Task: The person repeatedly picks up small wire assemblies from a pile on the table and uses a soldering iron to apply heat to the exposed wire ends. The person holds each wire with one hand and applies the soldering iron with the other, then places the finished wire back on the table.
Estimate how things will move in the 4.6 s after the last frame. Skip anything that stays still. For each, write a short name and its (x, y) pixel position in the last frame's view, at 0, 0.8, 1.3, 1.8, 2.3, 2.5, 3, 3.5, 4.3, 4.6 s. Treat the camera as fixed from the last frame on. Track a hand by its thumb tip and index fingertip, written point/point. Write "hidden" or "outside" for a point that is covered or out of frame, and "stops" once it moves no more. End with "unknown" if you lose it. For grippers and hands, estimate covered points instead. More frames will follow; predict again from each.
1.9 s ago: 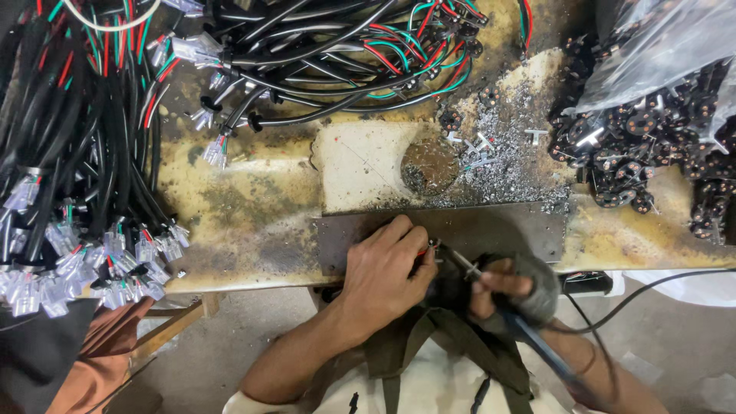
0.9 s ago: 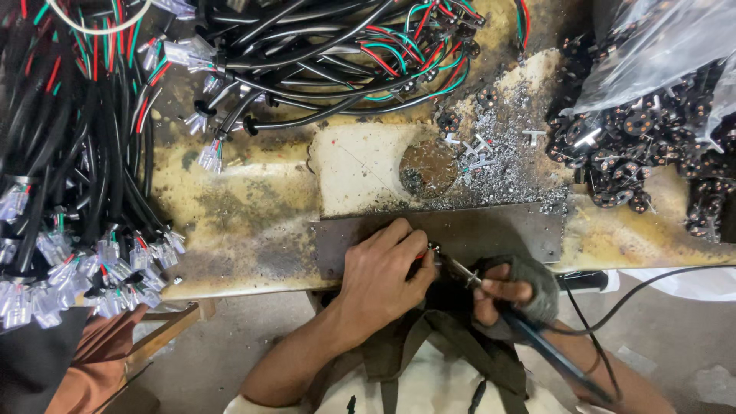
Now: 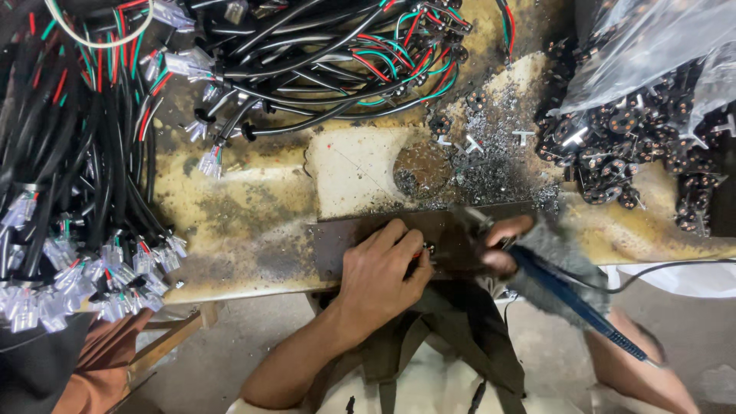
blue-handled soldering iron: (546, 277) (529, 271) (550, 237) (496, 275) (501, 271) (494, 269) (503, 282) (554, 276) (509, 275) (512, 280)
black cable assembly with clear plug: (412, 266) (413, 262) (426, 262) (424, 263) (326, 124) hidden hidden hidden hidden hidden
black cable assembly with clear plug: hidden hidden hidden hidden hidden hidden (73, 213) (416, 291) (403, 260) (399, 265)
small round black contact disc: hidden hidden (502, 217) (453, 240) (442, 232) (444, 228) (450, 232) stops
left hand: (426, 252)/(414, 251) (426, 250)/(413, 248) (436, 248)/(425, 246) (433, 255)/(425, 249) (346, 184)/(355, 142) (160, 184)/(132, 161) (98, 212)/(77, 211) (415, 307)/(414, 289) (414, 260)/(422, 242) (429, 254)/(419, 250)
right hand: (478, 256)/(491, 254) (512, 237)/(504, 227) (504, 225)/(532, 191) (447, 246)/(484, 231) (449, 238)/(487, 221) (444, 238)/(484, 224) (456, 252)/(469, 236) (499, 236)/(533, 222) (442, 251)/(443, 249) (449, 262)/(471, 246)

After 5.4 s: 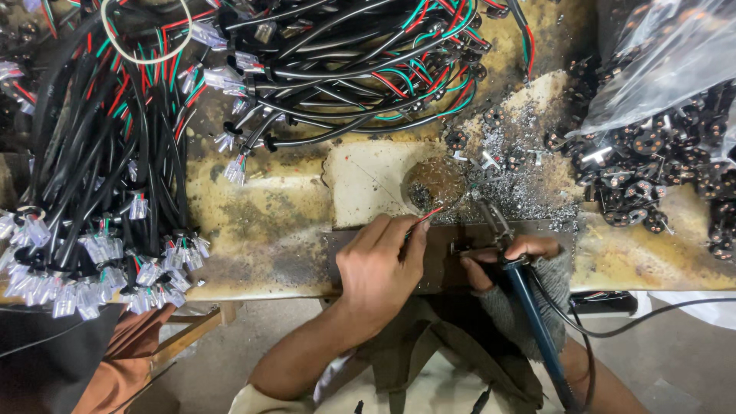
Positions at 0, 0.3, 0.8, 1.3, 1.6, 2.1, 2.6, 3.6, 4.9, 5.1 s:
blue-handled soldering iron: (527, 301) (499, 299) (552, 335) (548, 343) (547, 345) (539, 349) (551, 326) (513, 313) (523, 299) (525, 300)
black cable assembly with clear plug: (406, 239) (409, 233) (418, 279) (423, 276) (426, 276) (428, 275) (427, 273) (419, 266) (421, 283) (415, 279)
small round black contact disc: (461, 246) (445, 255) (452, 259) (452, 259) (452, 259) (452, 259) (452, 259) (452, 248) (457, 270) (458, 273)
left hand: (423, 227)/(417, 223) (428, 219)/(418, 221) (441, 270)/(438, 262) (446, 264)/(436, 259) (448, 263)/(438, 260) (450, 263)/(438, 262) (448, 261)/(436, 260) (451, 258)/(439, 242) (448, 268)/(442, 262) (447, 267)/(445, 260)
right hand: (470, 261)/(510, 246) (457, 271)/(487, 253) (504, 290)/(519, 282) (503, 290)/(520, 289) (502, 290)/(517, 296) (502, 298)/(517, 293) (508, 286)/(528, 277) (461, 276)/(468, 262) (457, 261)/(462, 260) (461, 262)/(486, 254)

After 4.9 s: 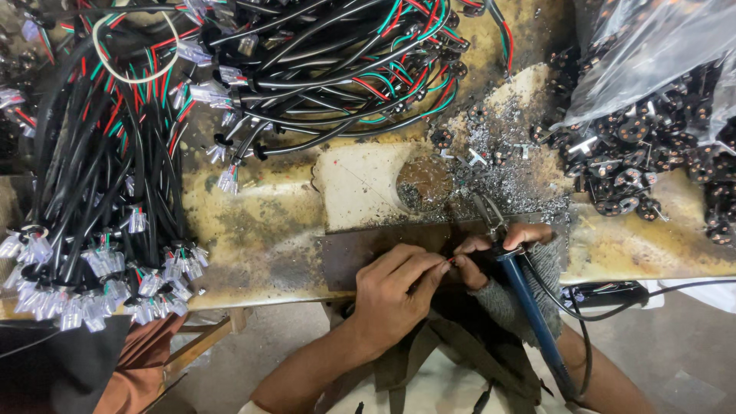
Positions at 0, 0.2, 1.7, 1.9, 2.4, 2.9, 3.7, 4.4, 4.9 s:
blue-handled soldering iron: (524, 293) (524, 294) (492, 307) (497, 311) (524, 340) (527, 343) (526, 358) (522, 334) (564, 238)
small round black contact disc: (452, 267) (453, 271) hidden hidden (435, 259) stops
left hand: (443, 266)/(437, 260) (442, 264)/(440, 258) (422, 267)/(418, 265) (426, 266)/(419, 263) (430, 266)/(421, 265) stops
right hand: (456, 258)/(461, 257) (458, 259)/(483, 250) (444, 282)/(458, 270) (466, 280)/(465, 264) (472, 304)/(481, 306) (487, 294)/(499, 291) (492, 304)/(497, 309) (479, 293)/(496, 281) (514, 195)/(535, 168)

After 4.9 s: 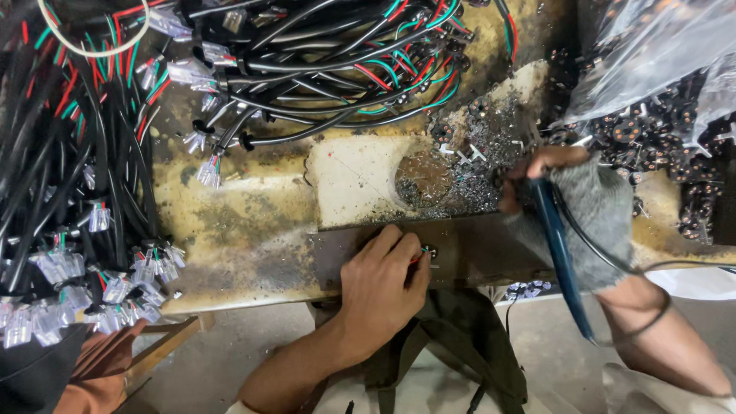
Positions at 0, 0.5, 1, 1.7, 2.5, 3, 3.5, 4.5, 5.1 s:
blue-handled soldering iron: (553, 233) (488, 274) (516, 283) (492, 282) (529, 272) (518, 271) (510, 271) (505, 290) (509, 272)
black cable assembly with clear plug: (413, 268) (414, 271) (415, 269) (305, 155) hidden hidden hidden hidden hidden
black cable assembly with clear plug: hidden hidden hidden hidden (417, 293) (410, 272) (398, 267) (395, 256) (403, 273)
small round black contact disc: hidden hidden (451, 245) (439, 234) stops
left hand: (425, 258)/(414, 257) (426, 259)/(414, 260) (426, 257)/(414, 258) (327, 181)/(327, 153) (418, 316)/(412, 303) (435, 257)/(433, 248) (422, 249)/(417, 248) (421, 237)/(412, 245) (430, 258)/(425, 250)
right hand: (505, 190)/(527, 164) (491, 263)/(471, 237) (451, 246)/(492, 219) (440, 241)/(479, 227) (471, 238)/(509, 221) (453, 243)/(491, 223) (448, 240)/(488, 219) (451, 246)/(476, 243) (448, 246)/(457, 237)

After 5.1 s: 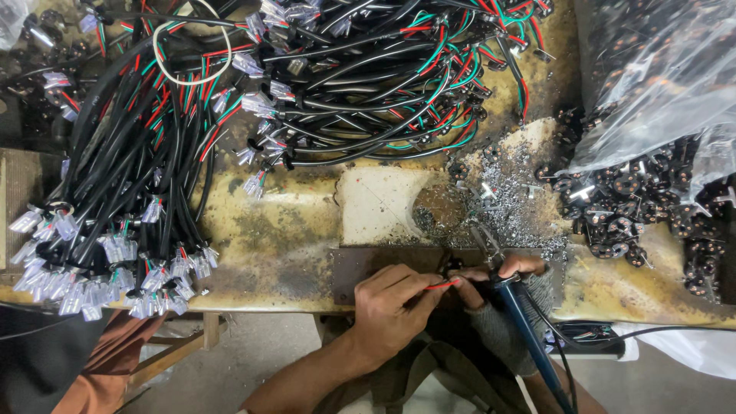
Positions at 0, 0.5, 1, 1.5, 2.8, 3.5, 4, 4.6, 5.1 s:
blue-handled soldering iron: (517, 314) (490, 322) (530, 361) (534, 363) (542, 378) (505, 380) (502, 363) (510, 329) (533, 332)
black cable assembly with clear plug: (414, 299) (416, 246) (419, 293) (423, 295) (426, 296) (428, 291) (427, 289) (426, 288) (416, 297)
small round black contact disc: (452, 265) (442, 269) (452, 281) (452, 281) (452, 281) (452, 281) (452, 281) hidden hidden
left hand: (441, 288)/(436, 279) (428, 234)/(417, 236) (442, 284)/(433, 283) (443, 286)/(436, 276) (444, 293)/(437, 286) (445, 287)/(435, 281) (444, 288)/(433, 282) (443, 294)/(434, 276) (448, 288)/(442, 276)
right hand: (459, 282)/(468, 274) (450, 300)/(474, 278) (490, 313)/(507, 309) (496, 313)/(510, 308) (508, 339)/(523, 332) (488, 336)/(476, 326) (482, 343)/(469, 320) (459, 282)/(493, 274) (468, 291)/(469, 288)

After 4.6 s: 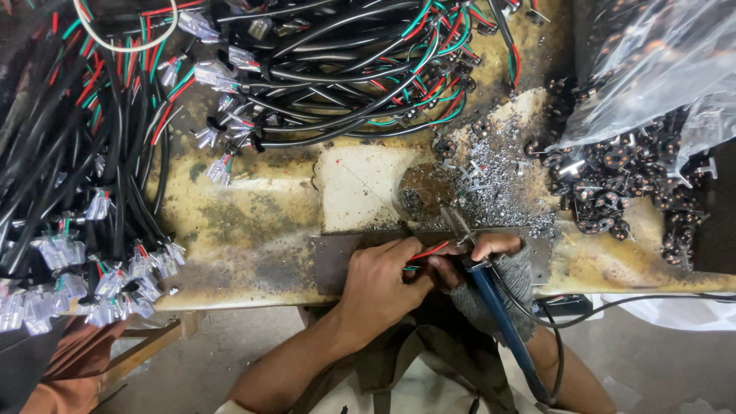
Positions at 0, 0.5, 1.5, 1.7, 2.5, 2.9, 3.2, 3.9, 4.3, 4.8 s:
blue-handled soldering iron: (495, 305) (514, 304) (508, 304) (509, 303) (471, 314) (478, 315) (478, 315) (488, 355) (515, 342) (537, 340)
black cable assembly with clear plug: (412, 269) (403, 280) (396, 252) (395, 232) (402, 292) (409, 285) (416, 287) (409, 285) (415, 286) (416, 286)
small round black contact disc: hidden hidden (421, 252) (419, 242) hidden hidden hidden (428, 267) stops
left hand: (429, 274)/(419, 257) (434, 269)/(428, 257) (408, 235)/(401, 239) (411, 215)/(399, 220) (426, 270)/(422, 265) (414, 278)/(414, 267) (414, 280)/(415, 270) (426, 274)/(414, 276) (430, 276)/(420, 276) (429, 274)/(420, 275)
right hand: (443, 260)/(477, 251) (450, 267)/(451, 264) (442, 266)/(483, 248) (443, 268)/(482, 249) (439, 270)/(430, 282) (434, 289)/(458, 281) (445, 283)/(452, 289) (466, 303)/(474, 303) (476, 299)/(487, 295) (486, 293)/(505, 288)

